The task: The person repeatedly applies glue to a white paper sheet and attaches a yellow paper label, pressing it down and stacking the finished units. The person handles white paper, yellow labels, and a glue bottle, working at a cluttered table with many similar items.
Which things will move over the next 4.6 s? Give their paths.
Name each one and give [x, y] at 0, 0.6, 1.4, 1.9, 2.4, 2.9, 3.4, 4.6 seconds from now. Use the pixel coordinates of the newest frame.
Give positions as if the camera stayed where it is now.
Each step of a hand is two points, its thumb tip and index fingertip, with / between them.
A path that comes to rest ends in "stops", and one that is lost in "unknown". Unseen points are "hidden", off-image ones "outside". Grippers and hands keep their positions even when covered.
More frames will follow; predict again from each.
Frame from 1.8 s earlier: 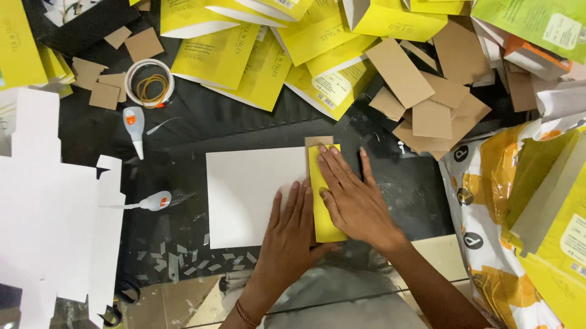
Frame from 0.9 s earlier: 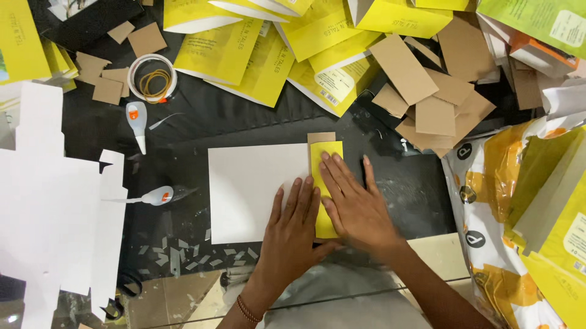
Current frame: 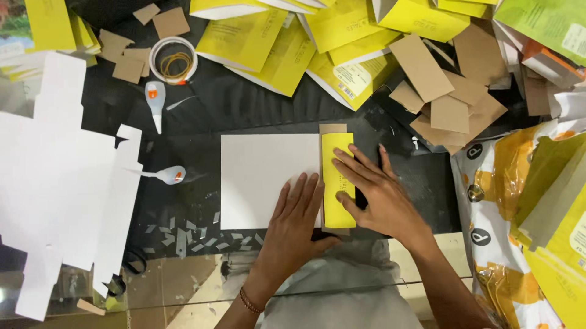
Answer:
left hand: [342, 236]/[322, 182] [347, 230]/[335, 183] [342, 233]/[322, 191] [337, 234]/[319, 209] [336, 227]/[322, 188] [321, 128]/[327, 110] [315, 137]/[328, 122] [313, 145]/[325, 127]

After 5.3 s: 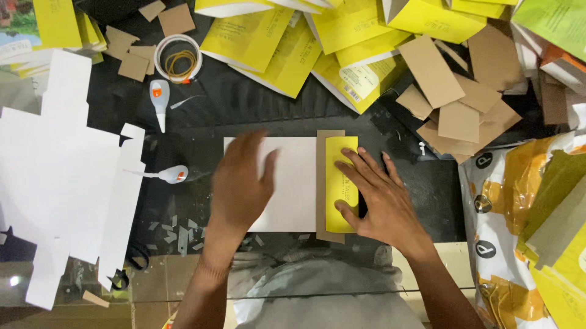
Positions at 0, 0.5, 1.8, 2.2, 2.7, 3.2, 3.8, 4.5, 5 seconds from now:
yellow printed paper sleeve with white inside: [291, 185] [295, 186] [272, 235] [298, 202] [298, 205] [271, 206] [274, 204] stops
long brown cardboard strip: [327, 186] [327, 186] [306, 226] [310, 207] [311, 209] [308, 209] [311, 206] stops
glue bottle with long thin nozzle: [173, 175] [173, 175] [173, 175] [173, 175] [173, 175] [167, 174] [251, 239] [248, 220] [257, 220]
left hand: [277, 153]/[271, 135] [246, 199]/[224, 199] [228, 295]/[224, 303] [290, 245]/[277, 201] [263, 226]/[264, 195] [166, 177]/[163, 166] [266, 239]/[262, 224] [262, 214]/[263, 217] [272, 214]/[271, 215]
right hand: [337, 205]/[336, 167] [340, 205]/[336, 169] [322, 245]/[309, 208] [318, 226]/[315, 187] [318, 231]/[319, 187] [316, 229]/[317, 186] [322, 228]/[320, 188] [323, 224]/[322, 213] [322, 225]/[322, 210]

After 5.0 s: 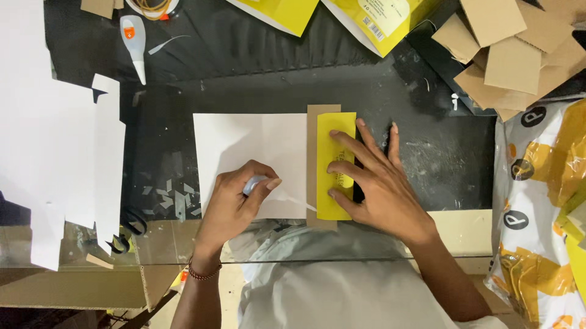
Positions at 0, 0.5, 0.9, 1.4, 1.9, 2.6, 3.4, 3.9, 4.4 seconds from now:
glue bottle with long thin nozzle: [257, 186] [256, 185] [255, 184] [255, 184] [255, 184] [253, 176] [247, 146] [240, 127] [238, 126]
left hand: [274, 179]/[273, 180] [272, 180]/[273, 181] [270, 179]/[272, 180] [269, 178]/[271, 181] [270, 179]/[271, 182] [268, 168]/[267, 174] [266, 134]/[266, 142] [260, 110]/[262, 120] [249, 109]/[259, 114]

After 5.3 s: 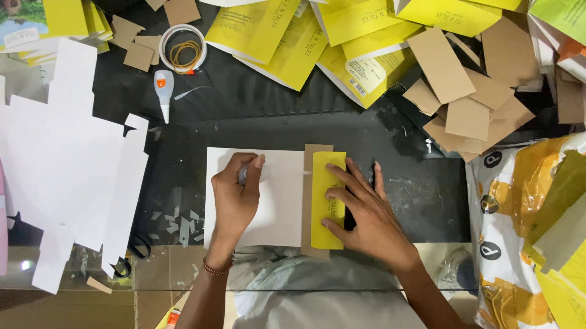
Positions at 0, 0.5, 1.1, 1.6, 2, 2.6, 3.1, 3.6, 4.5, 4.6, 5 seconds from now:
yellow printed paper sleeve with white inside: [276, 197] [276, 197] [276, 197] [276, 197] [287, 204] [306, 202] stops
glue bottle with long thin nozzle: [244, 173] [197, 156] [181, 172] stops
left hand: [256, 158]/[262, 166] [195, 160]/[200, 145] [190, 171]/[176, 161] [179, 189]/[160, 186] [222, 224]/[245, 200] [314, 209]/[310, 178] [314, 207]/[311, 178] [314, 206]/[310, 178] [322, 232]/[312, 199] [321, 239]/[312, 204] [318, 229]/[308, 194]

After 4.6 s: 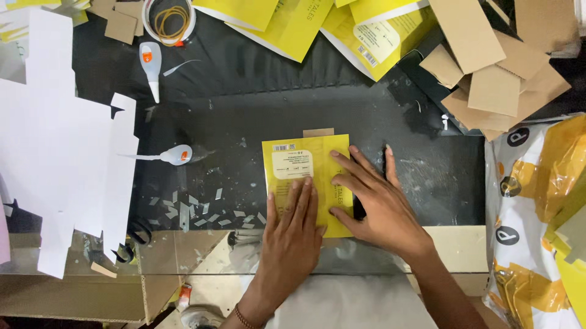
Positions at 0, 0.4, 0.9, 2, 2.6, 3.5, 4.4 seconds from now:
left hand: [324, 223]/[315, 188] [321, 214]/[310, 177] [319, 168]/[308, 128] [305, 132]/[293, 97] [304, 171]/[300, 140] [320, 240]/[328, 216] [328, 192]/[323, 160]
right hand: [332, 208]/[333, 188] [332, 209]/[333, 188] [332, 210]/[332, 184] [331, 209]/[334, 188] [339, 195]/[335, 165] stops

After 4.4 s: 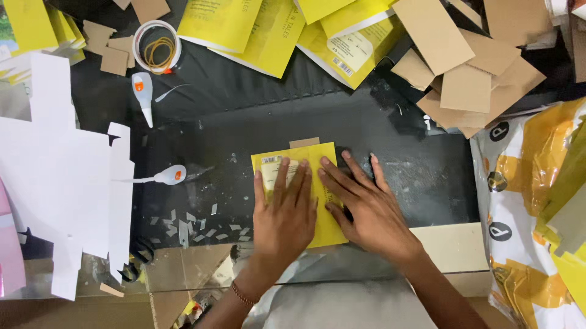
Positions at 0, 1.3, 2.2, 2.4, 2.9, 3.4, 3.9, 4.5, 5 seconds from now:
yellow printed paper sleeve with white inside: [300, 196] [312, 186] [289, 157] [266, 127] outside outside stops
long brown cardboard strip: [312, 195] [312, 195] [420, 236] [433, 215] [339, 208] [371, 233] [278, 164] [285, 173] [368, 263]
flat yellow sheet with garden picture: hidden outside outside outside outside outside outside outside [550, 209]
left hand: [316, 199]/[310, 169] [246, 162]/[255, 167] [217, 151]/[224, 151] [205, 147]/[214, 153] outside [345, 218]/[338, 216] [267, 178]/[264, 172] [278, 185]/[277, 187] [339, 263]/[361, 251]
right hand: [327, 205]/[318, 170] [384, 209]/[358, 214] [476, 266]/[466, 256] [498, 257]/[478, 231] [380, 226]/[393, 243] [461, 275]/[451, 269] outside outside outside

